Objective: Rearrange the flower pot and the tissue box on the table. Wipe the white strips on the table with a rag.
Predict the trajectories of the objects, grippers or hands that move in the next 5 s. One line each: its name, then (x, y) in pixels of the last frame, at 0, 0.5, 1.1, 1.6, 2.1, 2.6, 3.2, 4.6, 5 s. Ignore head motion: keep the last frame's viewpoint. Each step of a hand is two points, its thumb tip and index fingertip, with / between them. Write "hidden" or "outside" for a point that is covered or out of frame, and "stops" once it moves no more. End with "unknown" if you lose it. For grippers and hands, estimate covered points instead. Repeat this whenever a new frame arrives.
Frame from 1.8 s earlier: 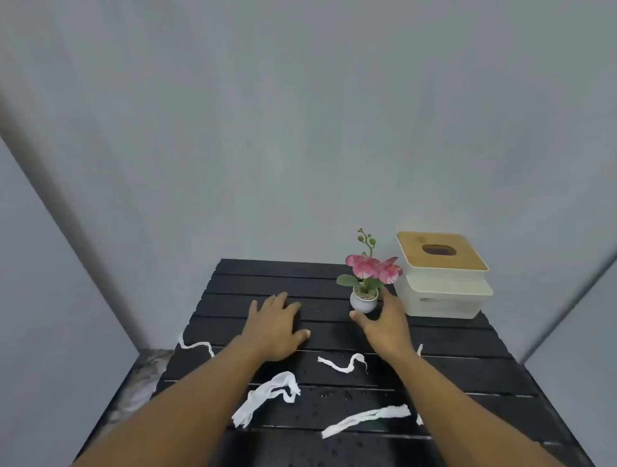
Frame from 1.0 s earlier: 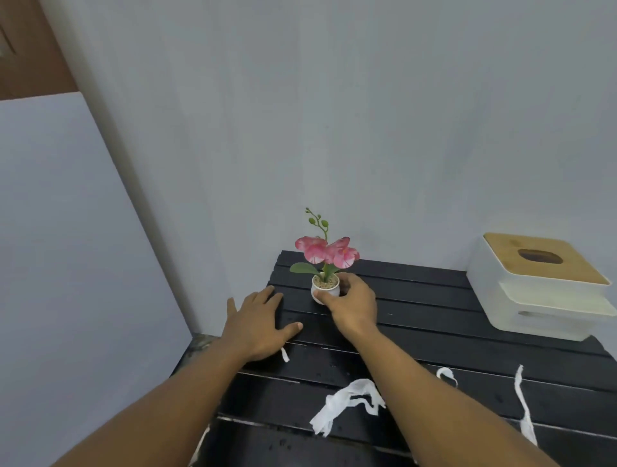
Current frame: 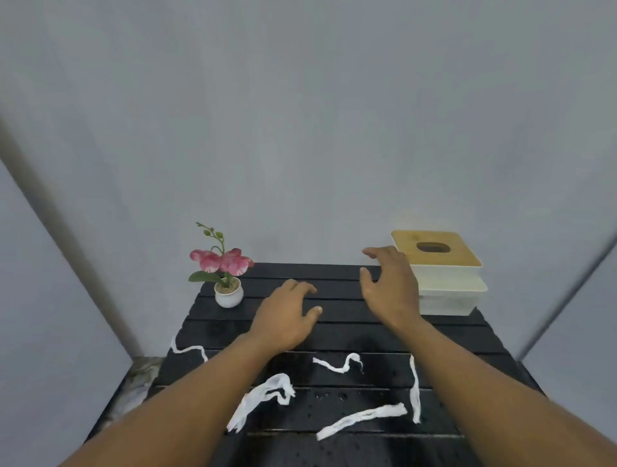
white tissue box with wooden lid: (439, 273) (431, 274) (365, 268) (304, 273) stops
left hand: (320, 305)/(315, 287) (429, 299)/(415, 259) (348, 287)/(342, 254) (280, 296)/(274, 262) (278, 293)/(271, 258) (273, 333)/(266, 293) outside outside outside
right hand: (363, 269)/(363, 251) (452, 300)/(476, 262) (386, 295)/(401, 258) (322, 298)/(332, 262) (319, 294)/(332, 260) (380, 325)/(381, 299) outside outside outside

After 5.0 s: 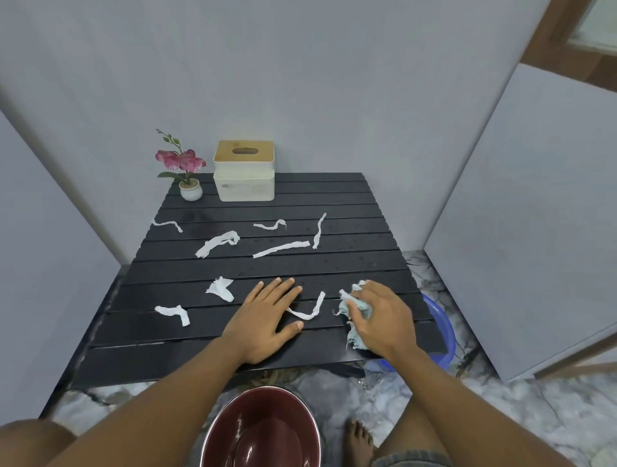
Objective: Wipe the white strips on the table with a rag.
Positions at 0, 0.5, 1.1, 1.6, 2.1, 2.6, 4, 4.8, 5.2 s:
light blue rag: (356, 312) (358, 302) (355, 302) (356, 301) (383, 285) (350, 308) (380, 275) (385, 245) (310, 283)
left hand: (301, 321)/(300, 283) (301, 320)/(298, 283) (301, 320)/(298, 286) (299, 320)/(299, 287) (299, 318)/(298, 285) (299, 317)/(299, 285) (292, 276)/(290, 250) (290, 269)/(291, 246) (287, 267)/(292, 246)
right hand: (349, 300)/(351, 292) (350, 315)/(349, 286) (340, 298)/(343, 298) (339, 311)/(347, 299) (376, 285)/(378, 263) (346, 312)/(342, 297) (376, 280)/(372, 267) (383, 247)/(383, 244) (309, 285)/(300, 274)

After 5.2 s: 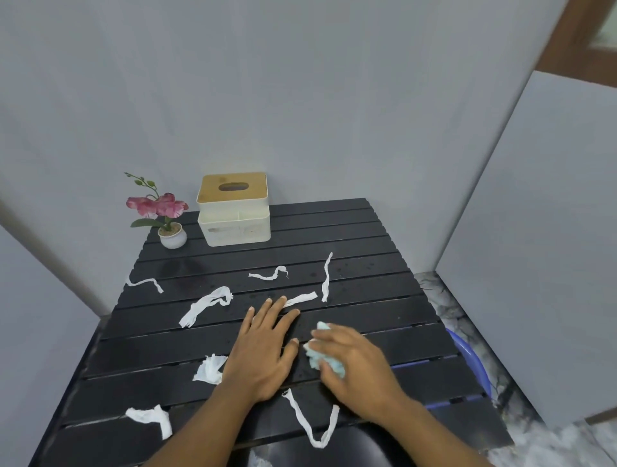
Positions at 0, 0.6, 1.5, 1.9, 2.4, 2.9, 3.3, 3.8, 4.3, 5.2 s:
light blue rag: (324, 354) (321, 325) (337, 293) (311, 271) (362, 246) (362, 256) (298, 242) (350, 219) (337, 233) (350, 210)
long flat white strip: (299, 299) (297, 300) (279, 316) stops
narrow twisted white strip: (327, 277) (323, 287) (302, 329) stops
left hand: (294, 337)/(297, 304) (297, 341)/(297, 304) (285, 287)/(289, 264) (288, 289)/(290, 266) (287, 287)/(290, 265) (289, 260)/(286, 239) (285, 261)/(280, 240) (286, 260)/(280, 237) (290, 259)/(282, 233) (296, 255)/(290, 231)
right hand: (324, 360)/(311, 345) (319, 333)/(307, 317) (336, 297)/(328, 285) (311, 277)/(306, 266) (361, 250)/(361, 251) (359, 261)/(355, 254) (299, 249)/(296, 242) (350, 222)/(351, 224) (333, 236)/(328, 229) (349, 210)/(350, 209)

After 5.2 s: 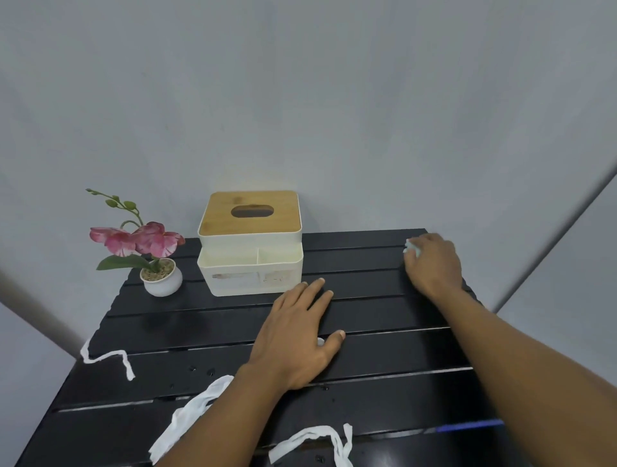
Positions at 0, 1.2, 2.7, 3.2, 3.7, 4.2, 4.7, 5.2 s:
white tissue box with wooden lid: (252, 243) (252, 243) (261, 246) (248, 177) (233, 142) (236, 142) (237, 143) (245, 155)
light blue rag: (412, 248) (319, 268) (323, 274) (321, 271) (223, 276) (299, 257) (305, 272) (226, 296)
left hand: (343, 326)/(332, 281) (345, 328)/(334, 288) (247, 289)/(227, 232) (237, 225)/(203, 152) (216, 181)/(182, 92) (218, 181)/(182, 92) (221, 184)/(183, 97) (231, 197)/(194, 116)
right hand: (412, 248)/(411, 245) (312, 267)/(303, 264) (317, 275)/(312, 265) (317, 274)/(309, 263) (223, 284)/(214, 276) (296, 258)/(291, 252) (296, 263)/(285, 263) (221, 309)/(211, 293)

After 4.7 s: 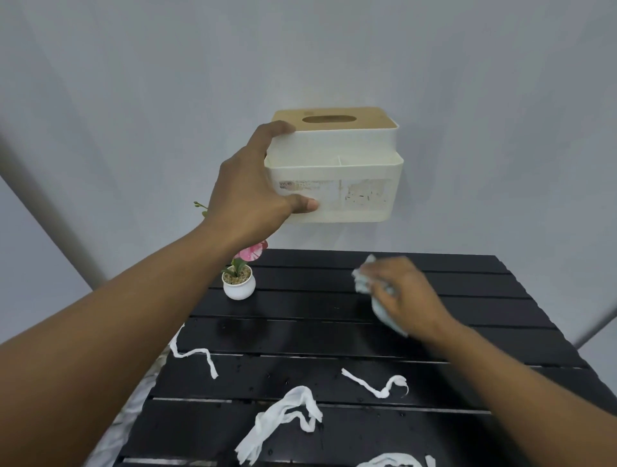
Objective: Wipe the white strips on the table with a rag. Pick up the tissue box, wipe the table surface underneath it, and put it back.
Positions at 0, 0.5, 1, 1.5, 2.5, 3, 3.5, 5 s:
pink orchid in white pot: (237, 271) (237, 271) (237, 271) (237, 271) (237, 271) (237, 271) (237, 271) (242, 185)
white tissue box with wooden lid: (334, 166) (339, 177) (326, 176) (344, 227) (351, 260) stops
light blue rag: (377, 292) (298, 308) (323, 258) (391, 310) (455, 347) (451, 343) (382, 322) (270, 293)
left hand: (318, 203)/(294, 125) (324, 215)/(300, 142) (307, 213)/(281, 136) (333, 266)/(309, 203) (460, 338)/(463, 303) (472, 369)/(465, 323) (396, 337)/(404, 307) (274, 304)/(276, 276)
right hand: (369, 282)/(357, 280) (294, 320)/(284, 304) (320, 259)/(319, 258) (385, 313)/(372, 299) (480, 334)/(469, 304) (480, 331)/(470, 305) (445, 320)/(440, 304) (227, 210)/(246, 195)

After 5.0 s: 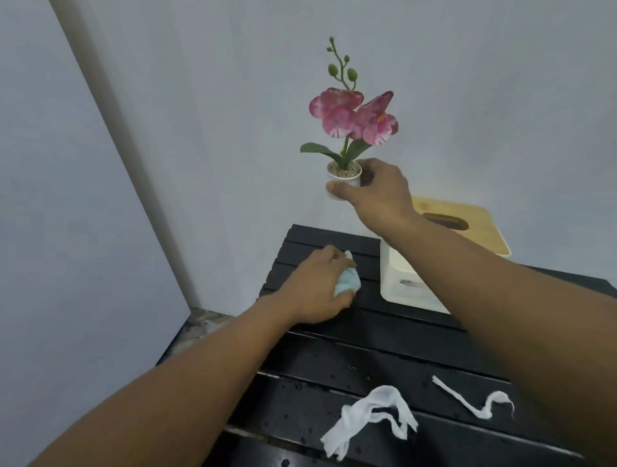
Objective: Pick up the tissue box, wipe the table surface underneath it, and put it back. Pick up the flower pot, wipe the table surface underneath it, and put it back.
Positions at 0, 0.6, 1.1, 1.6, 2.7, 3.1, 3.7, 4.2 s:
pink orchid in white pot: (344, 157) (347, 160) (352, 163) (339, 186) (325, 251) stops
light blue rag: (347, 278) (343, 251) (345, 270) (324, 347) (318, 370) (301, 331) (374, 365) (397, 420)
thin wavy white strip: (269, 323) (269, 323) (269, 323) (340, 371) (338, 378) (319, 398) (319, 398) (414, 460)
thick folded white strip: (366, 414) (366, 414) (366, 414) (366, 414) (366, 414) (366, 414) (366, 414) (442, 452)
left hand: (352, 291)/(354, 261) (353, 258)/(347, 233) (354, 280)/(355, 257) (328, 366)/(349, 335) (336, 380)/(334, 337) (310, 341)/(304, 315) (385, 377)/(375, 345) (409, 443)/(401, 396)
right hand: (326, 182)/(344, 169) (330, 184)/(346, 172) (335, 186)/(351, 175) (321, 210)/(337, 199) (329, 293)/(340, 269) (550, 395)/(535, 369) (563, 408)/(544, 368) (555, 413)/(544, 370)

